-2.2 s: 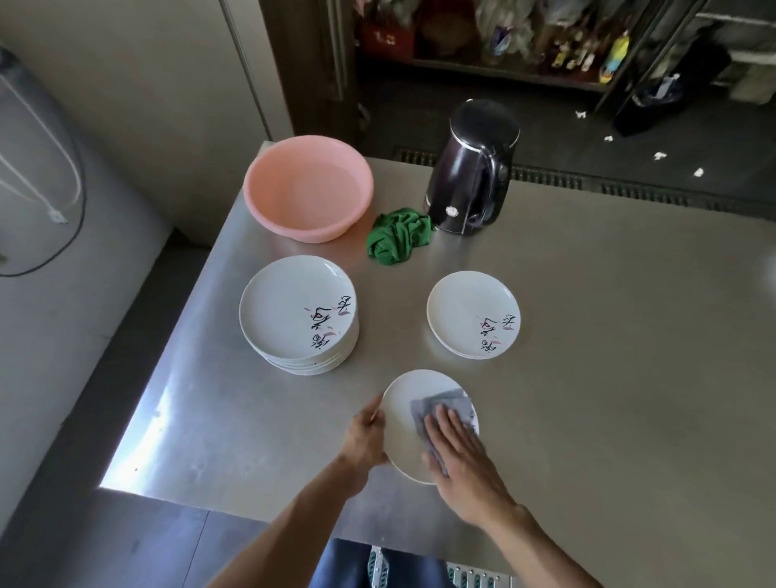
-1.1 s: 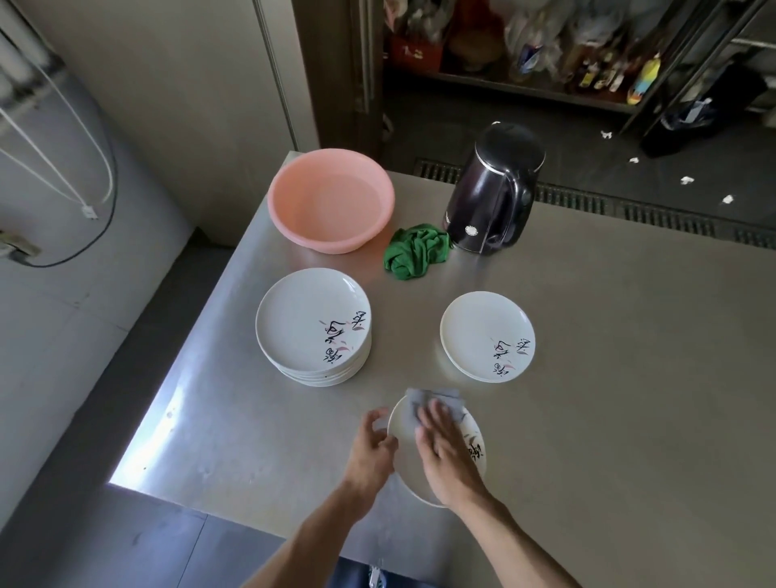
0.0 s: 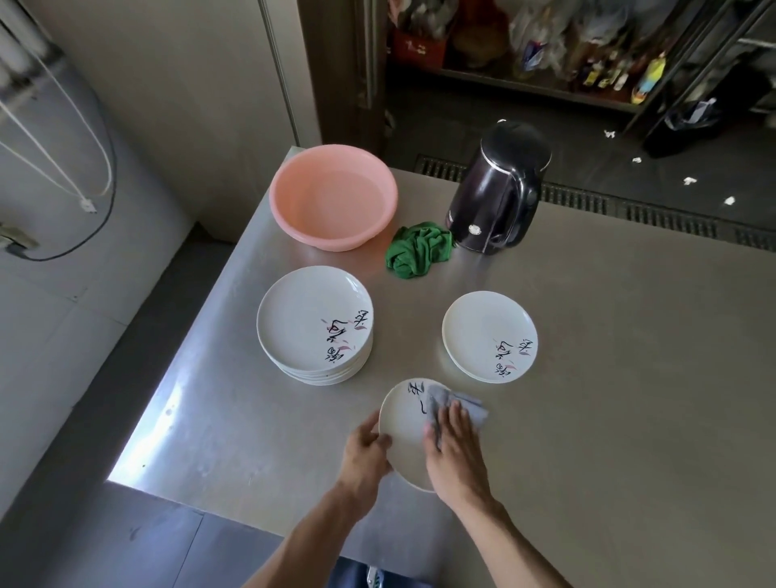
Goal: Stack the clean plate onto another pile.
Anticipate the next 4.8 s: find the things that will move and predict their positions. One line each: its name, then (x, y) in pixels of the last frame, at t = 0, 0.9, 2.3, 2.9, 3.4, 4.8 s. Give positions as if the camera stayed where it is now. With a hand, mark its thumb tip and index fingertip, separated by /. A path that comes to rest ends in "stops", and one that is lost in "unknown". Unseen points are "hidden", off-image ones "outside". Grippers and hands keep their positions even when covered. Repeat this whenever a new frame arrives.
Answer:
gray wiping cloth: (456, 406) (420, 410) (417, 422) (406, 420) (452, 433) (448, 423)
white plate with calligraphy: (423, 434) (433, 455) (437, 468) (437, 460) (412, 451) (430, 437)
left hand: (385, 448)/(403, 415) (392, 450)/(411, 423) (391, 457)/(410, 426) (405, 462)/(418, 434) (377, 434)/(375, 422) (393, 422)/(401, 432)
right hand: (431, 422)/(444, 401) (419, 452)/(421, 409) (417, 456)/(417, 417) (406, 465)/(403, 422) (436, 468)/(446, 429) (435, 464)/(445, 421)

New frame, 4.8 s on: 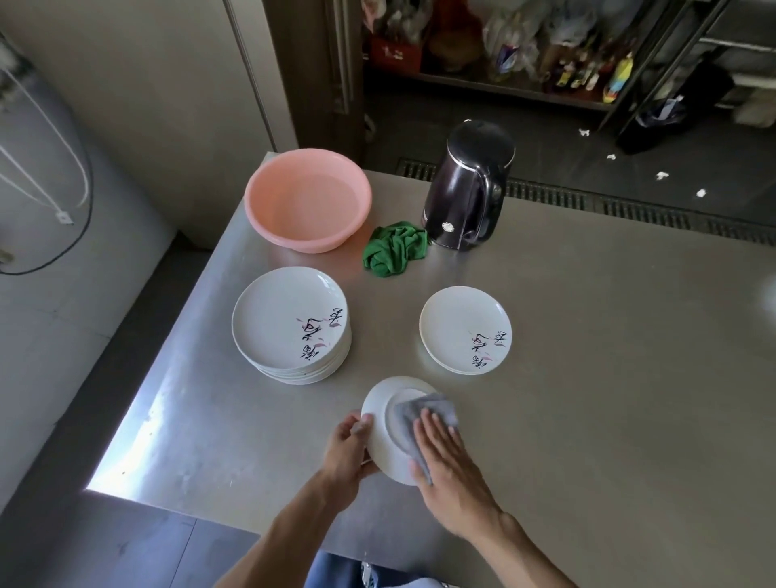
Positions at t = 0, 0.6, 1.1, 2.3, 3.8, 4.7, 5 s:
gray wiping cloth: (424, 415) (387, 391) (416, 383) (431, 393) (415, 391) (379, 396) (382, 393)
left hand: (371, 415)/(379, 426) (391, 420)/(401, 415) (387, 420)/(394, 410) (394, 449)/(392, 433) (391, 448)/(392, 428) (393, 434)/(401, 422) (398, 441)/(405, 423)
right hand: (412, 455)/(422, 413) (398, 416)/(392, 386) (412, 398)/(415, 368) (422, 403)/(432, 377) (419, 402)/(413, 374) (384, 435)/(377, 402) (382, 437)/(373, 404)

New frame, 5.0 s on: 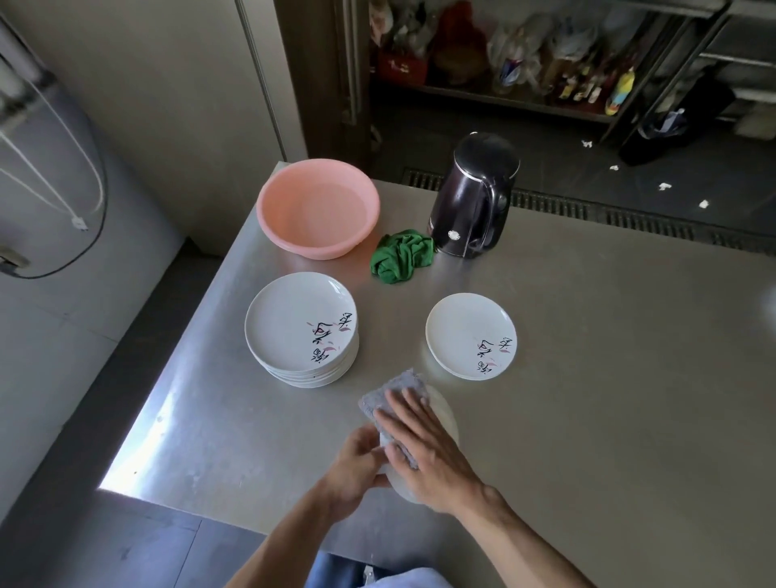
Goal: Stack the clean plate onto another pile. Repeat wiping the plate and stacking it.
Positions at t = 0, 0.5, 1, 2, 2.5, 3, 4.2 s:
gray wiping cloth: (390, 396) (400, 404) (482, 414) (447, 378) (478, 369) (472, 364) (354, 347)
white plate with calligraphy: (418, 443) (392, 408) (425, 438) (447, 353) (466, 336) (474, 334) (475, 334)
left hand: (406, 443)/(413, 426) (388, 405)/(395, 400) (371, 410)/(390, 416) (399, 353)/(420, 356) (421, 344)/(437, 353) (433, 334)/(440, 335) (248, 320)/(262, 318)
right hand: (390, 439)/(382, 407) (396, 439)/(400, 396) (474, 412)/(466, 409) (438, 412)/(434, 390) (472, 387)/(464, 371) (467, 377)/(460, 360) (357, 312)/(345, 323)

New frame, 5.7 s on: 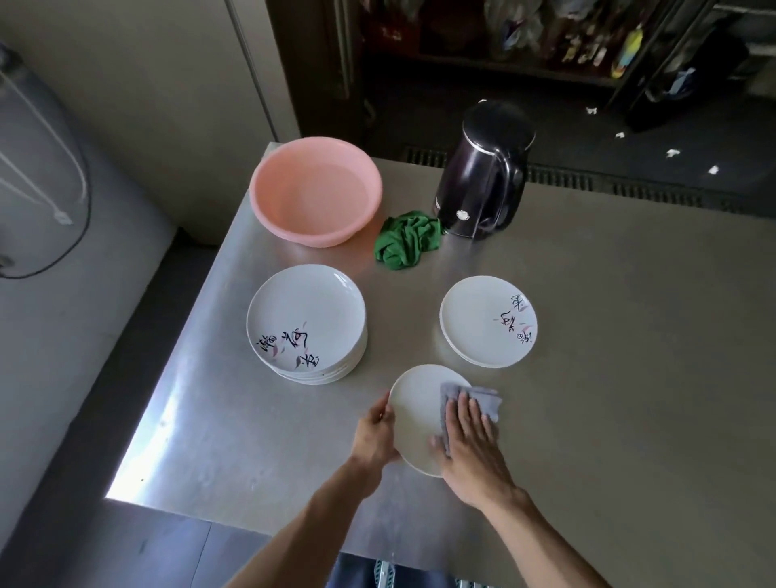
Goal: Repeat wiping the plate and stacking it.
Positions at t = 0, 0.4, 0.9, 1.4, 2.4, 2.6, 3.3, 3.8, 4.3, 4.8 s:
gray wiping cloth: (469, 400) (431, 419) (464, 400) (450, 402) (448, 405) (398, 412) (400, 411) (446, 403) (425, 407) (418, 431)
white plate with calligraphy: (433, 421) (427, 412) (429, 423) (419, 419) (416, 446) (428, 441) (431, 441) (414, 446) (415, 438) (406, 430)
left hand: (391, 401)/(403, 389) (383, 394)/(393, 381) (389, 404)/(404, 392) (383, 425)/(388, 417) (378, 446)/(388, 421) (381, 444)/(398, 421) (382, 451)/(398, 425) (378, 450)/(382, 428) (381, 439)/(375, 438) (360, 432)/(367, 407)
right hand: (435, 433)/(455, 396) (419, 460)/(420, 419) (434, 429)/(447, 394) (416, 428)/(432, 397) (416, 434)/(429, 398) (388, 459)/(390, 415) (389, 454)/(393, 411) (413, 432)/(427, 395) (393, 441)/(404, 403) (400, 468)/(408, 424)

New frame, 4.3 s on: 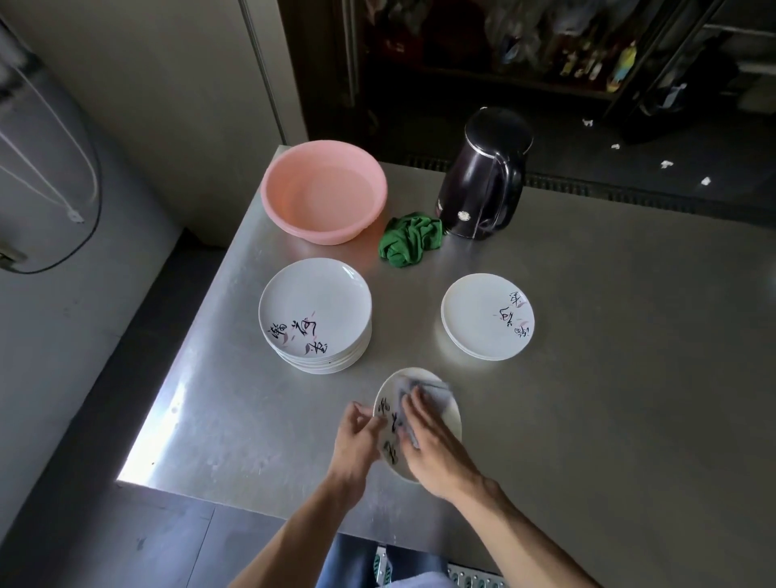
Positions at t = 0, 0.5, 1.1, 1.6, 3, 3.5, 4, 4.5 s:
gray wiping cloth: (427, 395) (421, 417) (485, 385) (430, 386) (389, 384) (443, 365) (400, 367) (400, 366)
white plate with calligraphy: (417, 424) (408, 417) (425, 399) (416, 422) (418, 435) (417, 407) (428, 417) (424, 416)
left hand: (386, 424)/(379, 423) (365, 418)/(371, 395) (374, 391)/(396, 400) (394, 404)/(406, 416) (397, 413)/(408, 404) (404, 419)/(403, 406) (414, 416)/(420, 405) (407, 413)/(417, 398)
right hand: (397, 426)/(407, 392) (403, 452)/(410, 412) (467, 382)/(460, 372) (419, 411)/(432, 381) (406, 405)/(399, 378) (439, 375)/(442, 351) (403, 409)/(395, 379) (415, 394)/(403, 368)

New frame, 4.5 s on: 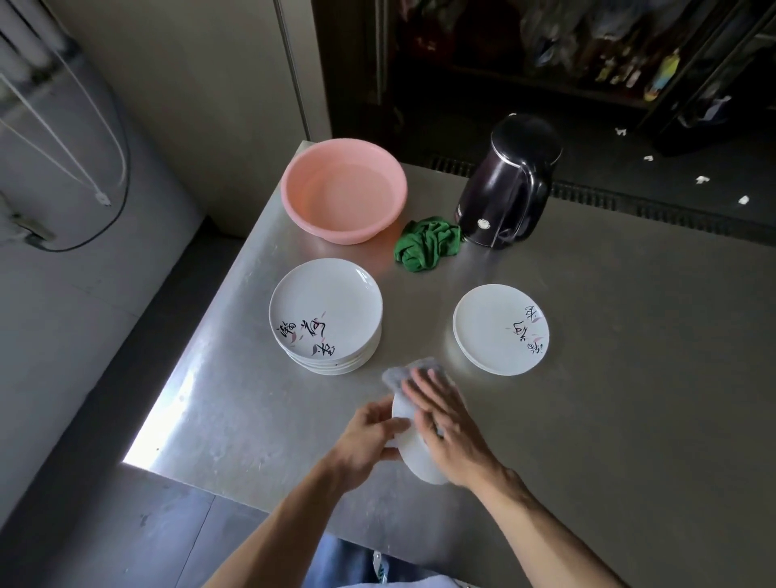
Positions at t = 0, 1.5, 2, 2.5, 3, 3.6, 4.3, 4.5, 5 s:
gray wiping cloth: (406, 375) (443, 372) (440, 392) (502, 387) (439, 389) (455, 362) (501, 380) (499, 390) (435, 370)
white plate with calligraphy: (427, 428) (427, 425) (414, 415) (443, 401) (458, 418) (471, 360) (490, 326) (499, 327) (505, 328)
left hand: (410, 424)/(421, 409) (414, 432)/(415, 406) (403, 419)/(404, 396) (399, 382)/(404, 373) (416, 396)/(433, 389) (421, 361)/(436, 348) (450, 331)/(455, 323) (463, 334)/(465, 323) (445, 311)/(446, 293)
right hand: (419, 404)/(409, 377) (438, 386)/(444, 358) (433, 416)/(441, 381) (484, 380)/(478, 370) (423, 422)/(427, 388) (443, 395)/(438, 370) (509, 389)/(498, 381) (509, 383)/(496, 382) (447, 339)/(432, 357)

